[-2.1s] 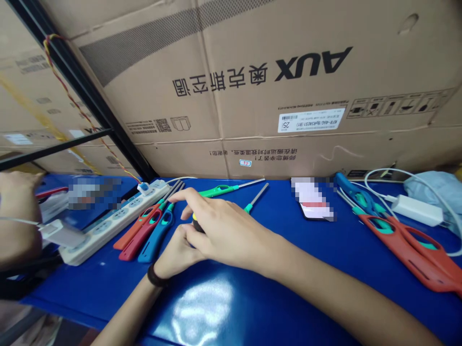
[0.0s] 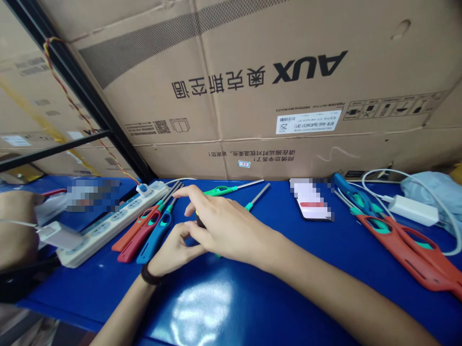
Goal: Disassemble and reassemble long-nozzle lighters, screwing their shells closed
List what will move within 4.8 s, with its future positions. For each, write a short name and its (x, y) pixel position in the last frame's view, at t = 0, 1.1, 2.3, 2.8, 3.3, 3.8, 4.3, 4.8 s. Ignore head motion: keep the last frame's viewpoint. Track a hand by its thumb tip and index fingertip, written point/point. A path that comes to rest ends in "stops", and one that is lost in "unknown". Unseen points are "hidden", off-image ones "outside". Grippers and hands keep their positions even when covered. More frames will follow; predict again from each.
black and yellow screwdriver: (199, 221) hidden (197, 214) (197, 214) (230, 211) (231, 218) (230, 221) (266, 214)
green long-nozzle lighter body: (219, 252) (218, 251) (216, 249) (217, 248) (225, 231) (224, 235) (225, 237) (243, 223)
left hand: (214, 241)/(211, 245) (213, 240)/(206, 245) (207, 234)/(207, 238) (206, 234)/(207, 238) (215, 246)/(219, 242) (213, 237)/(214, 241) (210, 229)/(210, 232) (248, 234)/(242, 229)

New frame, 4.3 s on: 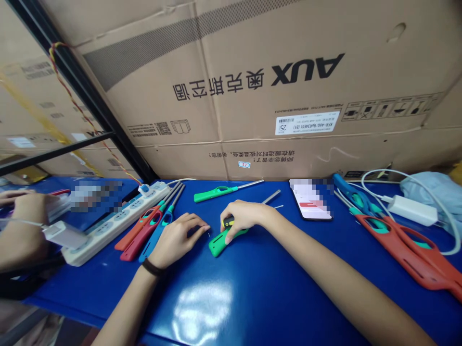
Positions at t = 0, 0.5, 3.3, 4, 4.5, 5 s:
black and yellow screwdriver: (230, 221) (266, 215) hidden (340, 252) stops
green long-nozzle lighter body: (225, 237) (244, 226) (267, 338) (272, 272) (258, 265) (266, 252)
left hand: (210, 230)/(211, 232) (248, 234)/(242, 229) (263, 265)/(264, 279) (266, 239)/(279, 257) (265, 252)/(268, 261) (260, 233)/(256, 242)
right hand: (227, 244)/(222, 233) (253, 217)/(256, 211) (287, 292)/(291, 255) (267, 236)/(270, 249) (263, 240)/(268, 252) (262, 238)/(267, 250)

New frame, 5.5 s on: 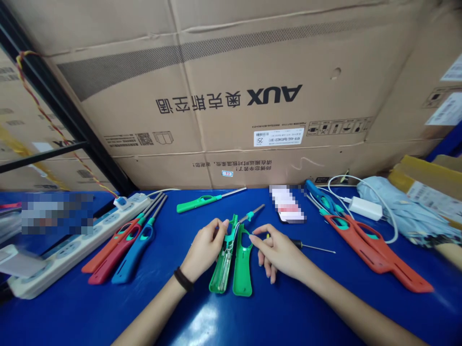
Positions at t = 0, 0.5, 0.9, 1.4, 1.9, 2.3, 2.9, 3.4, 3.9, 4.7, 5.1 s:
green long-nozzle lighter body: (224, 258) (204, 264) (197, 262) (206, 260) (203, 276) stops
lighter inner assembly with fuel tank and nozzle: (232, 238) (223, 245) (222, 246) (225, 259) (228, 257) (236, 235) (239, 237) (240, 233) (243, 228) (244, 234) (245, 236)
left hand: (230, 221)/(226, 236) (230, 225)/(222, 239) (225, 223)/(217, 239) (223, 224)/(211, 239) (221, 223)/(219, 224) (235, 229)/(234, 235) (238, 226)/(235, 236) (248, 242)/(240, 244) (247, 235)/(247, 249) (241, 233)/(245, 237) (244, 240)/(250, 245)
right hand: (250, 236)/(253, 236) (244, 230)/(240, 230) (243, 242)/(235, 240) (237, 254)/(234, 253) (242, 241)/(240, 244) (253, 228)/(250, 230) (250, 232)/(248, 236) (254, 225)/(254, 230) (255, 225)/(258, 232) (254, 226)/(257, 234) (249, 239)/(249, 235)

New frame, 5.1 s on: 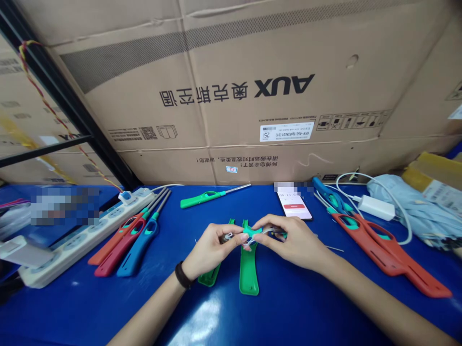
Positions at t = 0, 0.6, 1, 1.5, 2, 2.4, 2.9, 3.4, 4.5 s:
green long-nozzle lighter body: (210, 274) (210, 274) (210, 274) (210, 274) (206, 246) (206, 245) (219, 234) (198, 251) (158, 234)
green lighter shell half: (248, 264) (248, 264) (248, 264) (248, 264) (248, 264) (246, 268) (232, 269) (200, 286) (171, 252)
lighter inner assembly with fuel tank and nozzle: (250, 234) (251, 235) (249, 240) (229, 239) (227, 244) (235, 244) (230, 233) (209, 235) (169, 240)
left hand: (250, 237)/(256, 243) (251, 240)/(254, 240) (248, 242)/(244, 249) (224, 250)/(226, 229) (220, 251)/(227, 231) (214, 247)/(197, 220) (229, 238)/(225, 214) (218, 259)/(223, 233) (230, 200)/(231, 193)
right hand: (255, 236)/(254, 232) (258, 232)/(256, 230) (252, 238)/(252, 236) (234, 237)/(234, 239) (233, 243)/(229, 242) (228, 288)/(236, 236) (236, 228)/(233, 213) (271, 225)/(265, 212) (278, 237)/(268, 234)

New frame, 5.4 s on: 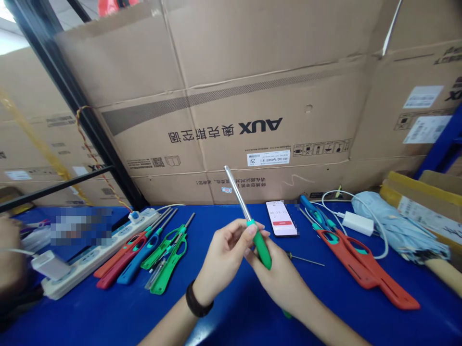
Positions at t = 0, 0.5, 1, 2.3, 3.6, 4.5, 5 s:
black and yellow screwdriver: (290, 256) (290, 256) (290, 256) (282, 255) (269, 256) (242, 247) (252, 248)
green long-nozzle lighter: (261, 249) (254, 267) (262, 260) (225, 252) (251, 257) (250, 267) hidden
left hand: (260, 227)/(261, 228) (241, 207)/(242, 213) (256, 245)/(256, 248) (236, 232)/(235, 241) (255, 262)/(261, 246) (250, 267)/(260, 260) unknown
right hand: (242, 248)/(241, 235) (241, 240)/(243, 254) (260, 235)/(249, 264) (266, 258)/(265, 247) (269, 251)/(271, 236) (243, 231)/(235, 237) (253, 215)/(246, 246)

